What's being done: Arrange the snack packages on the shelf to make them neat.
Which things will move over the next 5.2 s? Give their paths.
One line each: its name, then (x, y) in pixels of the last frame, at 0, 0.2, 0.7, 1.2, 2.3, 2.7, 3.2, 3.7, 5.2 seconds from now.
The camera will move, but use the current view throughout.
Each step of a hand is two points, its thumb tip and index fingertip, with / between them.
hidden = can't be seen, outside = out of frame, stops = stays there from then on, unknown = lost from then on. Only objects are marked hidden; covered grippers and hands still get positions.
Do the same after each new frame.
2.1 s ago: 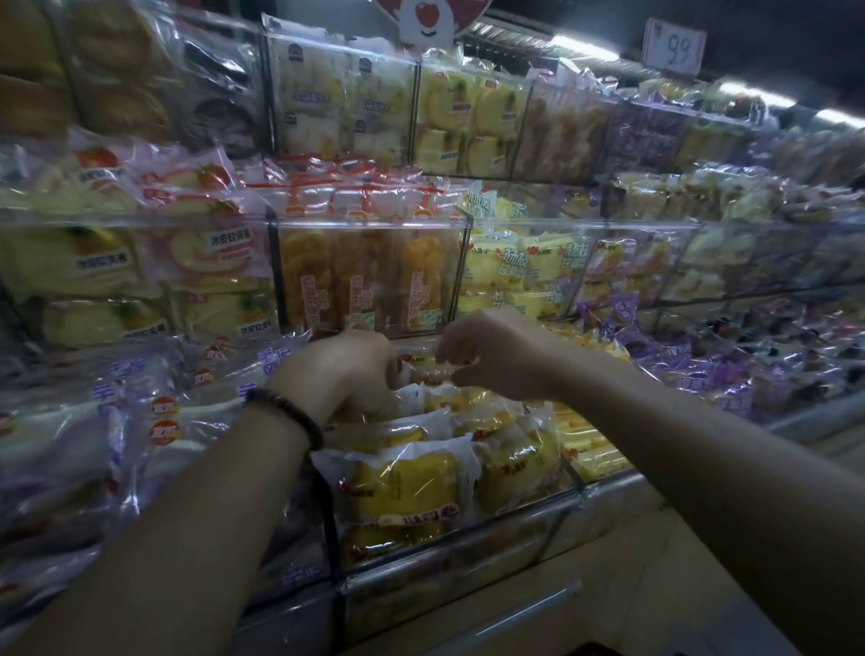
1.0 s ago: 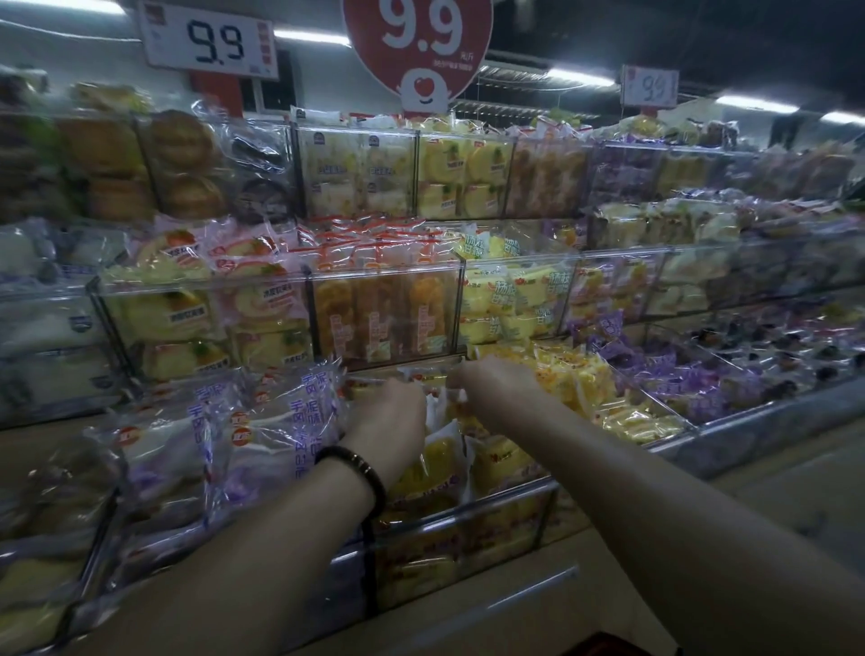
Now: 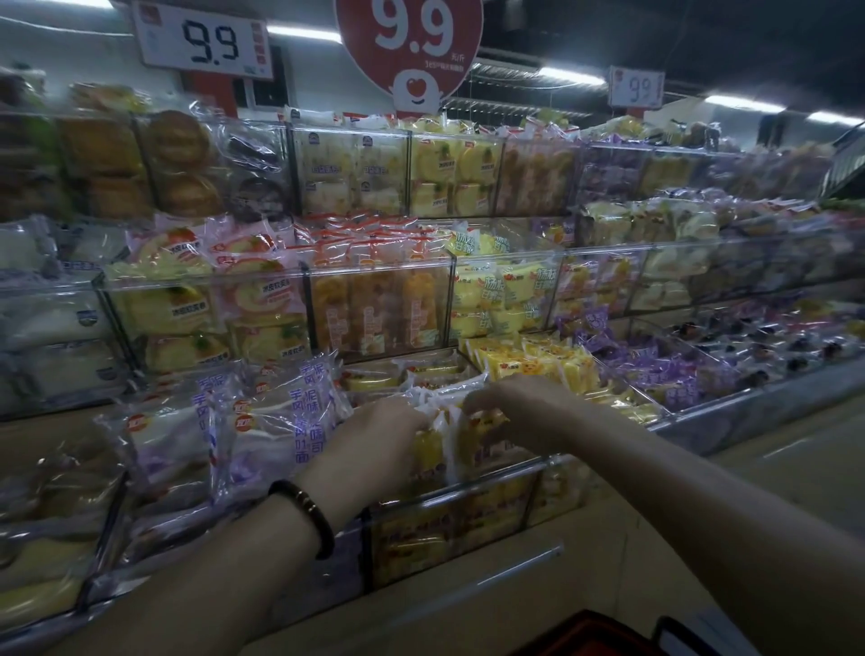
yellow cake in white-edged wrapper: (412, 450) (413, 448) (411, 450) (407, 447) (381, 442) stops
yellow cake in white-edged wrapper: (489, 436) (485, 430) (477, 432) (485, 433) hidden hidden hidden hidden (460, 411)
left hand: (407, 449)/(428, 425) (405, 450)/(427, 427) (413, 454)/(432, 425) (456, 471)/(455, 444) (571, 237)/(550, 249) (549, 263)/(527, 274) (537, 294)/(521, 302) (515, 326)/(510, 329) (526, 326)/(517, 329)
right hand: (487, 440)/(459, 413) (484, 409)/(457, 397) (473, 430)/(453, 402) (493, 450)/(498, 432) (607, 242)/(606, 251) (613, 273)/(605, 269) (575, 306)/(567, 310) (561, 327)/(542, 334) (567, 331)/(553, 332)

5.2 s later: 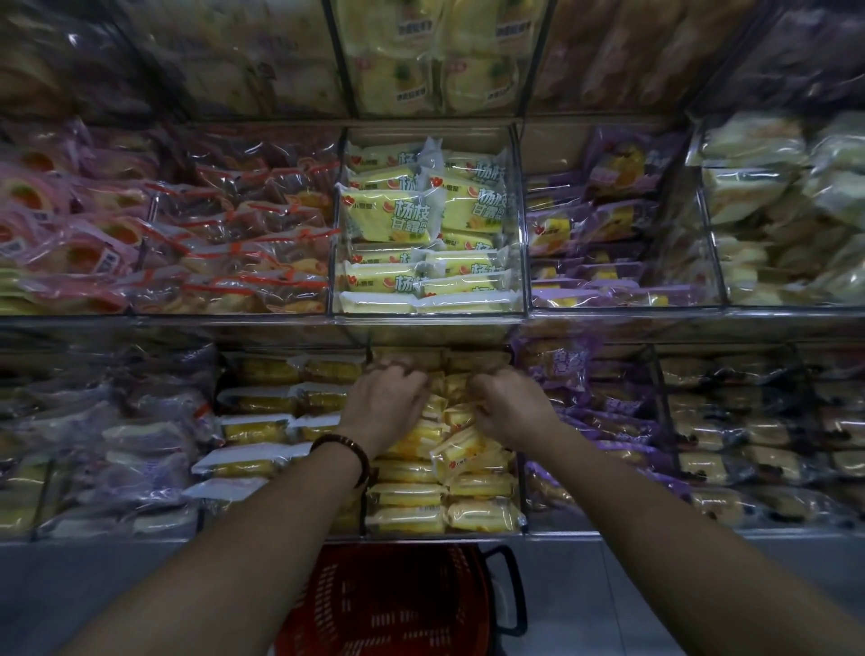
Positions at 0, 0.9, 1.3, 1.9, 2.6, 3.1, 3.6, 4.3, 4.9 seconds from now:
small yellow-orange snack packet: (469, 450) (469, 450) (469, 450) (472, 447) (476, 432) stops
left hand: (425, 393)/(424, 379) (394, 407)/(406, 405) (398, 400)/(408, 399) (412, 450)/(422, 412) (399, 435)/(413, 410) (432, 448)/(420, 410) (513, 509)/(492, 482) (583, 394)/(568, 381) (570, 385)/(558, 351)
right hand: (477, 408)/(471, 391) (494, 402)/(474, 389) (485, 402)/(467, 385) (469, 476)/(457, 434) (487, 447)/(470, 423) (488, 457)/(491, 418) (574, 526)/(579, 498) (600, 398)/(613, 384) (572, 382)/(583, 377)

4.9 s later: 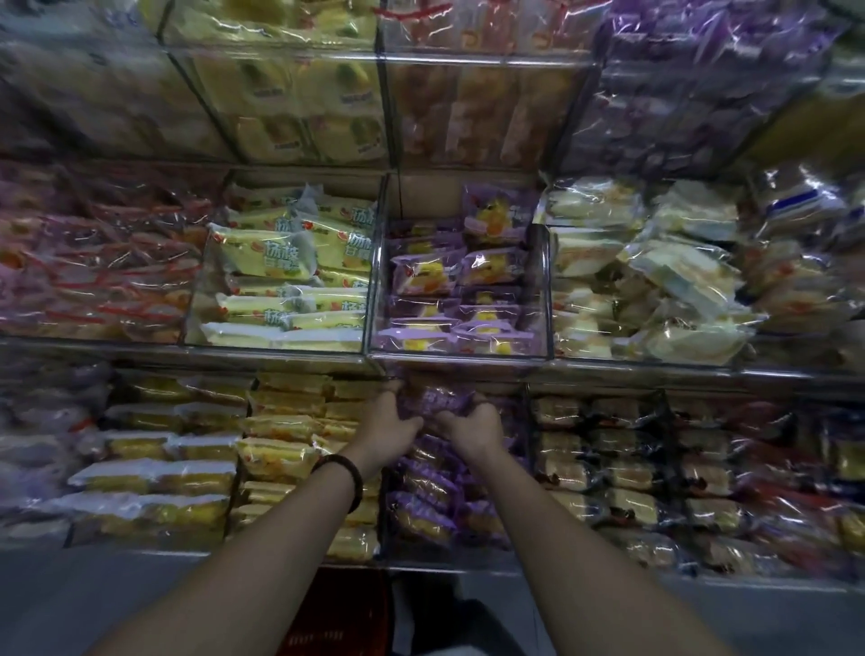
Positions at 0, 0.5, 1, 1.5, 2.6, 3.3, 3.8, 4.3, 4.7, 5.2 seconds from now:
purple snack packet with white lettering: (437, 402) (568, 437) (601, 443) (607, 452) stops
left hand: (423, 421)/(416, 387) (441, 424)/(439, 399) (432, 439)/(442, 413) (439, 429)/(441, 421) (423, 404)/(422, 399) (426, 406)/(422, 404) (442, 465)/(440, 442) (430, 460)/(428, 453) (417, 446)/(416, 447) (418, 445)/(415, 443)
right hand: (430, 417)/(445, 412) (576, 436)/(582, 455) (592, 451)/(666, 468) (479, 442)/(484, 410) (476, 440)/(478, 411) (483, 448)/(474, 432) (482, 476)/(485, 447) (489, 455)/(479, 441) (497, 441)/(491, 420) (508, 448)/(497, 427)

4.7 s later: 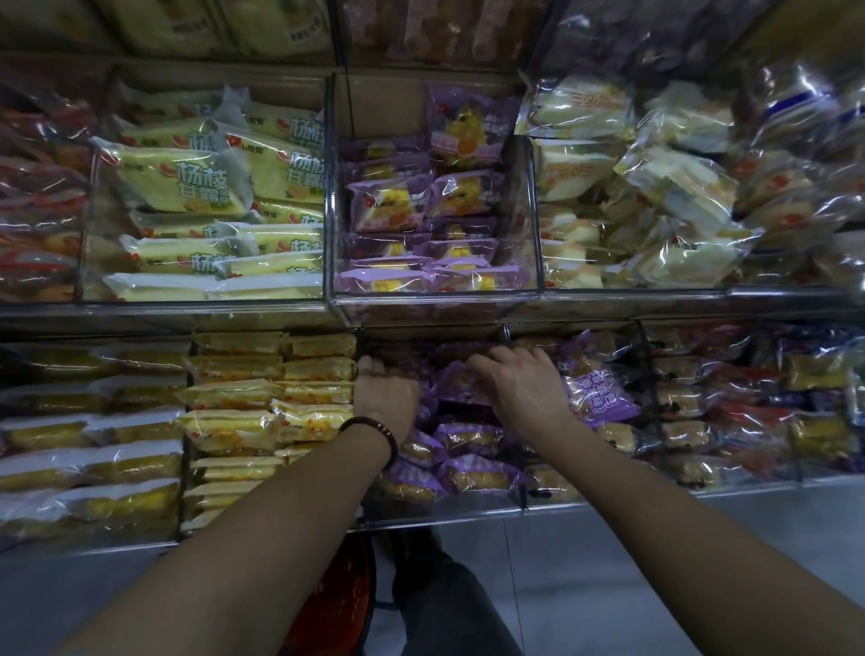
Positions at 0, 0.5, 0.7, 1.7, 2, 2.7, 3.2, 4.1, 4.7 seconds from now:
purple-wrapped pastry: (465, 383) (457, 385) (462, 402) (460, 404) (464, 405) (467, 379) stops
purple-wrapped pastry: (470, 438) (470, 438) (470, 438) (470, 438) (463, 437) (464, 415) (468, 423) (468, 412) (471, 408)
left hand: (394, 401)/(392, 402) (394, 399)/(390, 398) (396, 398)/(390, 397) (415, 405)/(401, 387) (431, 439)/(424, 413) (399, 423)/(396, 408) (393, 423)/(393, 404) (395, 434)/(396, 409) (407, 503)/(417, 471)
right hand: (481, 386)/(474, 365) (495, 393)/(482, 372) (481, 409)/(470, 393) (463, 426)/(461, 408) (470, 443)/(467, 413) (495, 430)/(493, 407) (504, 435)/(497, 415) (474, 441)/(467, 415) (484, 508)/(481, 452)

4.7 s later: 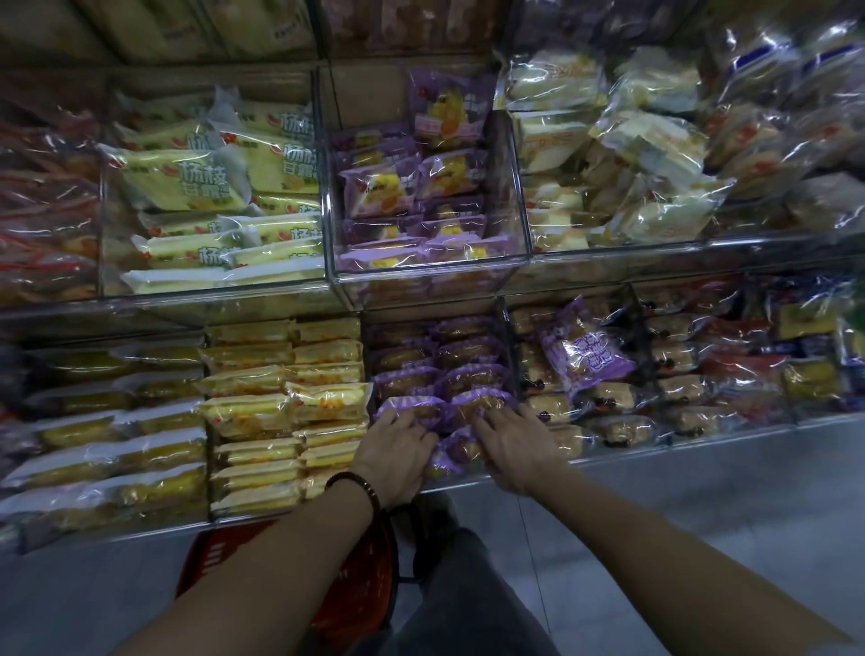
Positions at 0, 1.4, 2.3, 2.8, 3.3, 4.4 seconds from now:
purple snack packet with white lettering: (584, 349) (584, 349) (577, 342) (558, 348) (442, 402) (409, 460)
purple-wrapped pastry: (476, 444) (477, 419) (489, 432) stops
left hand: (420, 469)/(428, 441) (393, 429)/(406, 407) (451, 415)/(440, 393) (435, 395)/(428, 396) (442, 428)/(421, 377) (400, 454)/(401, 442)
right hand: (494, 470)/(487, 419) (487, 450)/(480, 409) (571, 356)/(611, 349) (559, 358)/(578, 345) (466, 426)/(466, 393) (442, 496)/(431, 474)

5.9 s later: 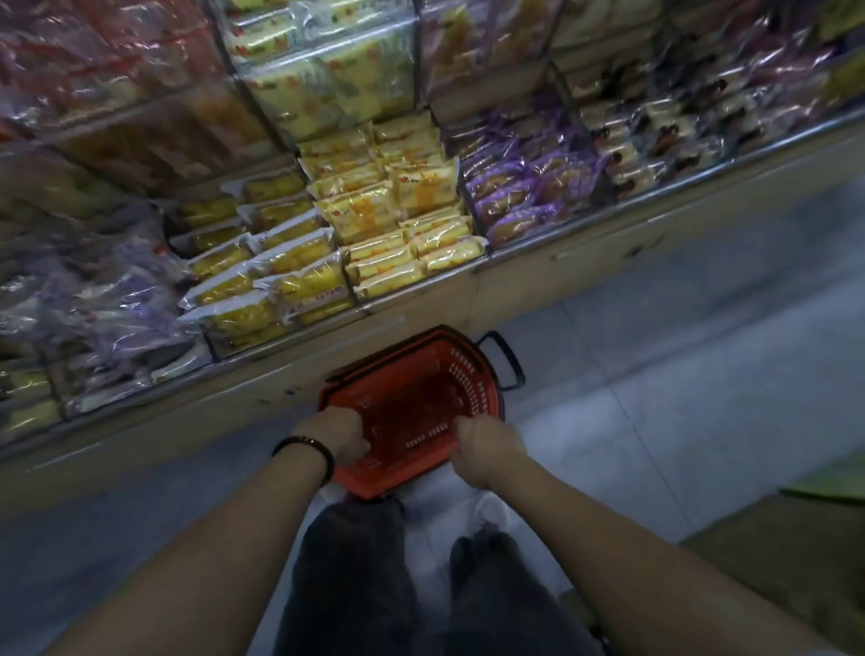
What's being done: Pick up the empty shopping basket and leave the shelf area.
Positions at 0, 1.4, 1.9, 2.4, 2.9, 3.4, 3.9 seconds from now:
red shopping basket: (409, 410) (421, 402) (474, 420) (571, 423) (644, 395) (729, 360) (828, 333)
left hand: (367, 443)/(354, 449) (348, 388)/(350, 359) (427, 374)/(424, 361) (507, 381)/(505, 370) (573, 362)/(572, 346) (665, 316)/(660, 312) (759, 299)/(758, 278)
right hand: (457, 443)/(462, 436) (400, 467)/(414, 478) (437, 477)/(443, 494) (560, 484)/(570, 491) (655, 455)/(663, 473) (740, 411)/(723, 418) (846, 381)/(844, 397)

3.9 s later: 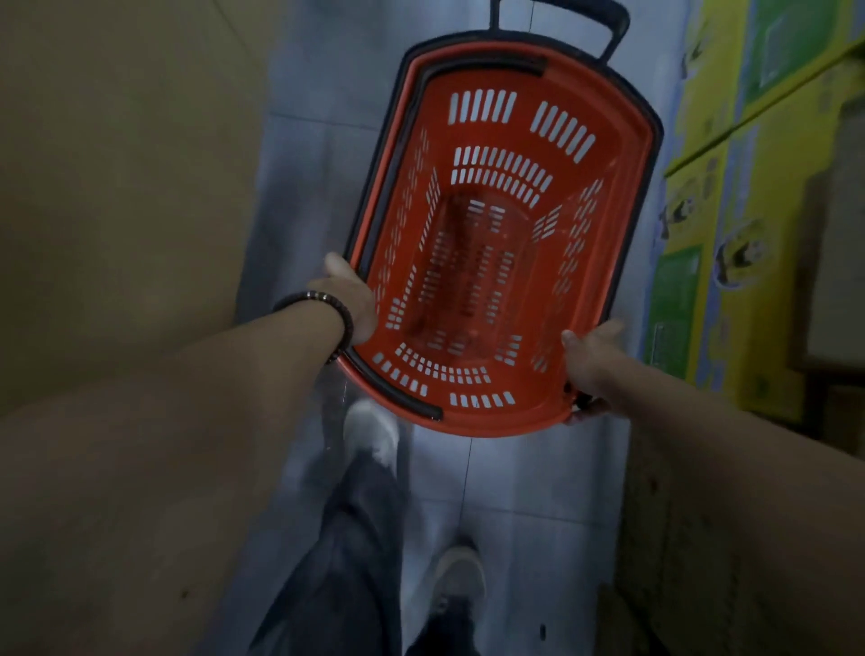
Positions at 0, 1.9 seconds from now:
red shopping basket: (487, 250) outside
left hand: (362, 309)/(327, 269) outside
right hand: (572, 325)/(591, 341) outside

